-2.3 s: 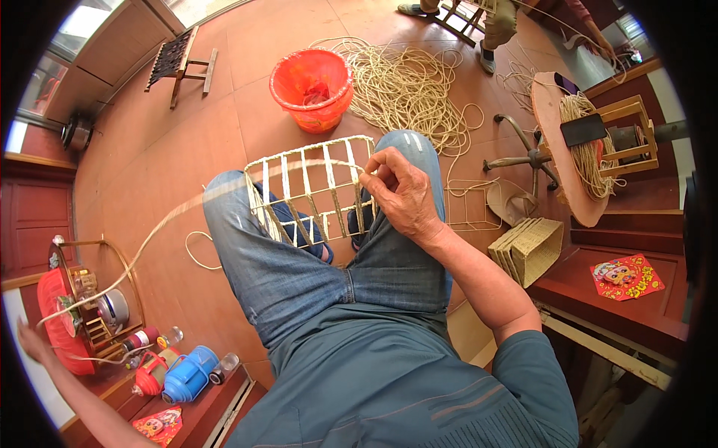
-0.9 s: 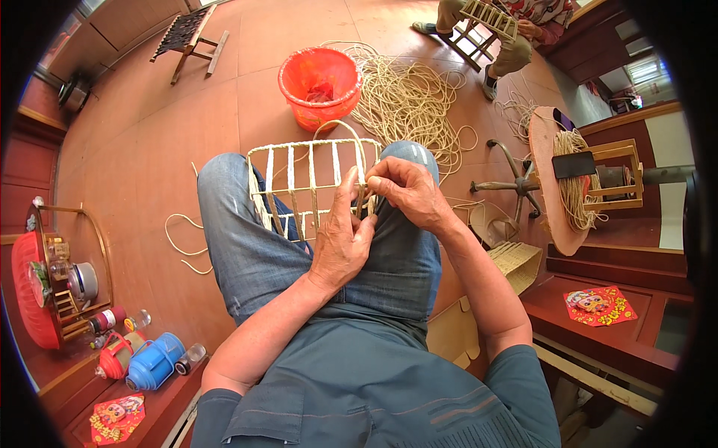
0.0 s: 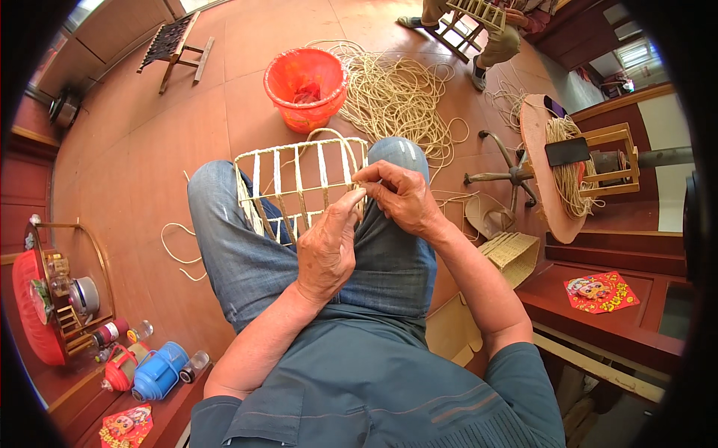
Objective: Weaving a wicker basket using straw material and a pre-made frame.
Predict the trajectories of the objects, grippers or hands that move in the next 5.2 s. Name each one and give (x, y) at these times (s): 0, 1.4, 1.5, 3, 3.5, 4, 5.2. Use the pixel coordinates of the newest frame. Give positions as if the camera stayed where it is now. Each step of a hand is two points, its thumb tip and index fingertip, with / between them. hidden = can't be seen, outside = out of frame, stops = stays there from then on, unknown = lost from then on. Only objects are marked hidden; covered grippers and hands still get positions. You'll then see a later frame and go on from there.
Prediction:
long straw weaving strand: (328, 131) (143, 172) (171, 155) (336, 137) (338, 137) (335, 136) (167, 206)

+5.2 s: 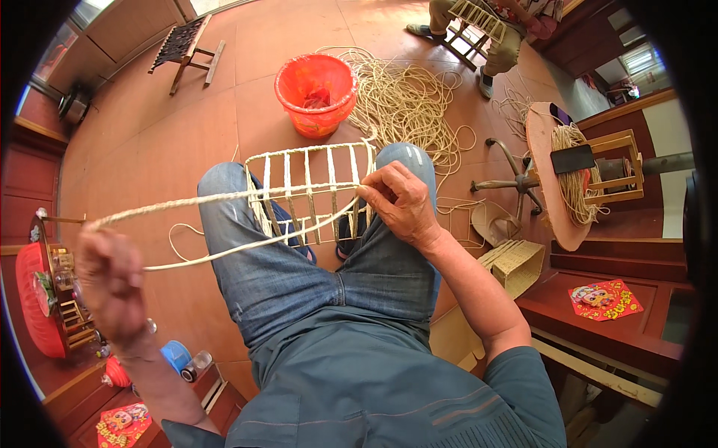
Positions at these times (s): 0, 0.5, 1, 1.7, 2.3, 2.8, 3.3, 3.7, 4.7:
long straw weaving strand: (179, 203) (156, 191) (177, 145) (343, 139) (339, 136) (340, 137) (343, 142) (325, 201) (152, 137)
right hand: (362, 191)/(369, 185) (362, 187)/(370, 188) (362, 179)/(373, 182) (368, 184)/(368, 180) (370, 182)/(368, 187) (370, 186)/(368, 185) (367, 190)/(361, 177) (357, 196)/(354, 183) (353, 187)/(355, 180)

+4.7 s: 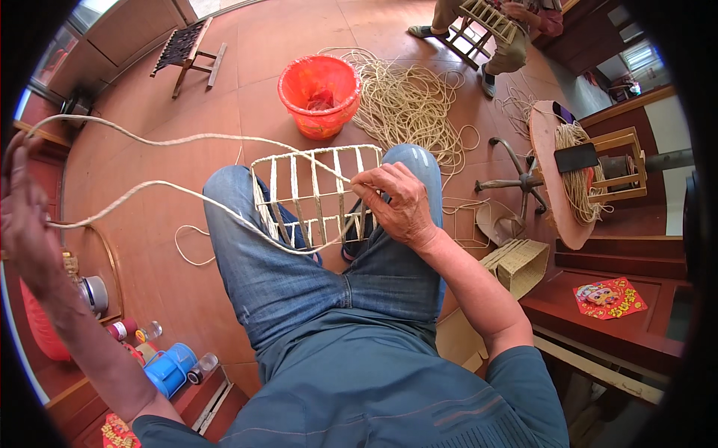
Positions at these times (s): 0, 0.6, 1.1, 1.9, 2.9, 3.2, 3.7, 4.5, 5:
long straw weaving strand: (157, 142) (253, 193) (248, 196) (248, 194) (137, 196) (205, 195) (301, 207) (342, 217) (163, 199)
right hand: (359, 189)/(361, 182) (363, 189)/(363, 184) (366, 183)/(364, 188) (374, 200)/(364, 188) (351, 190)/(358, 182) (354, 190)/(356, 182) (357, 187)/(361, 185) (362, 201)/(360, 183) (353, 194)/(361, 188)

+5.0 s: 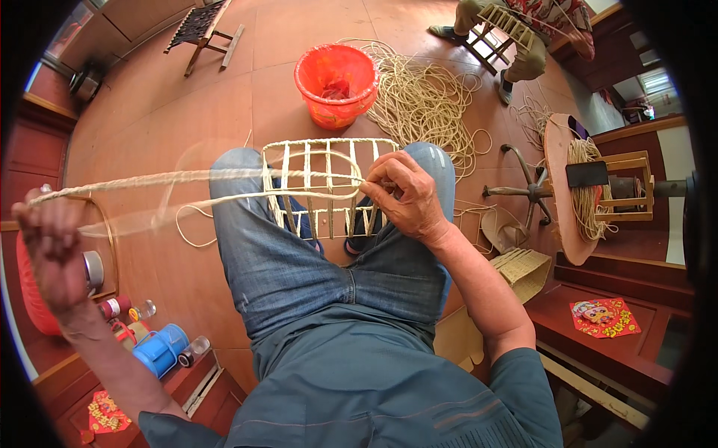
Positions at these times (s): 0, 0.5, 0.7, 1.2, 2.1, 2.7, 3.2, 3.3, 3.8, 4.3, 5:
long straw weaving strand: (168, 177) (158, 129) (230, 146) (359, 169) (353, 206) (150, 177) (148, 127) (184, 130) (361, 204) (364, 220) (306, 214)

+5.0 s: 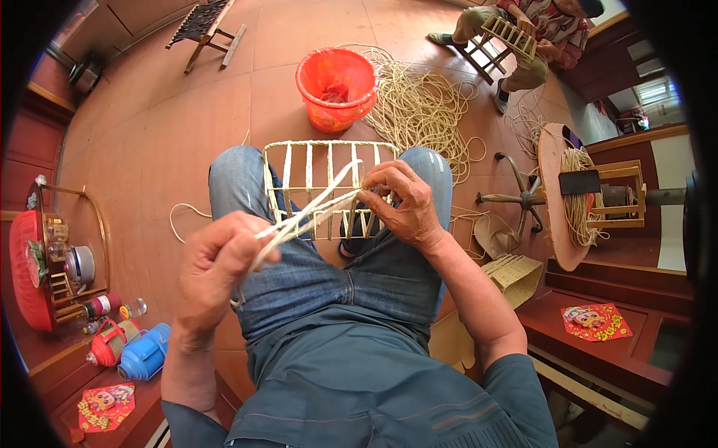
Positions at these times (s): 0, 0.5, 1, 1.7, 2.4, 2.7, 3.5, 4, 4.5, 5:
long straw weaving strand: (309, 213) (158, 160) (244, 124) (355, 158) (355, 162) (333, 131) (308, 196) (161, 159) (213, 169) (299, 152)
right hand: (363, 195)/(370, 186) (362, 187)/(369, 184) (363, 188)/(361, 180) (365, 186)/(365, 182) (367, 188)/(364, 184) (363, 188)/(366, 184) (351, 192)/(357, 183) (348, 183)/(357, 180) (352, 185)/(355, 181) (356, 192)/(354, 182)

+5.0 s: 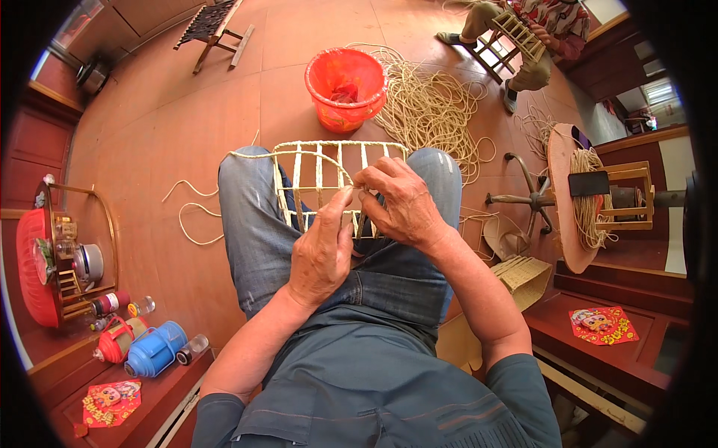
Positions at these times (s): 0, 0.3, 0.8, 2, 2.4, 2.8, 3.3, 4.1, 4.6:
long straw weaving strand: (309, 152) (320, 154) (328, 157) (330, 153) (330, 154) (332, 151) (343, 153) (173, 168) (174, 95)
left hand: (344, 225)/(343, 187) (347, 229)/(343, 188) (352, 232)/(361, 191) (365, 206)/(358, 175) (363, 204)/(365, 178) (356, 203)/(360, 180) (369, 215)/(355, 184) (27, 188)/(33, 164) unknown
right hand: (366, 193)/(363, 183) (366, 197)/(366, 186) (367, 195)/(365, 184) (360, 196)/(361, 187) (359, 193)/(359, 188) (359, 190)/(356, 184) (375, 197)/(365, 185) (351, 192)/(368, 179) (351, 184)/(359, 176)

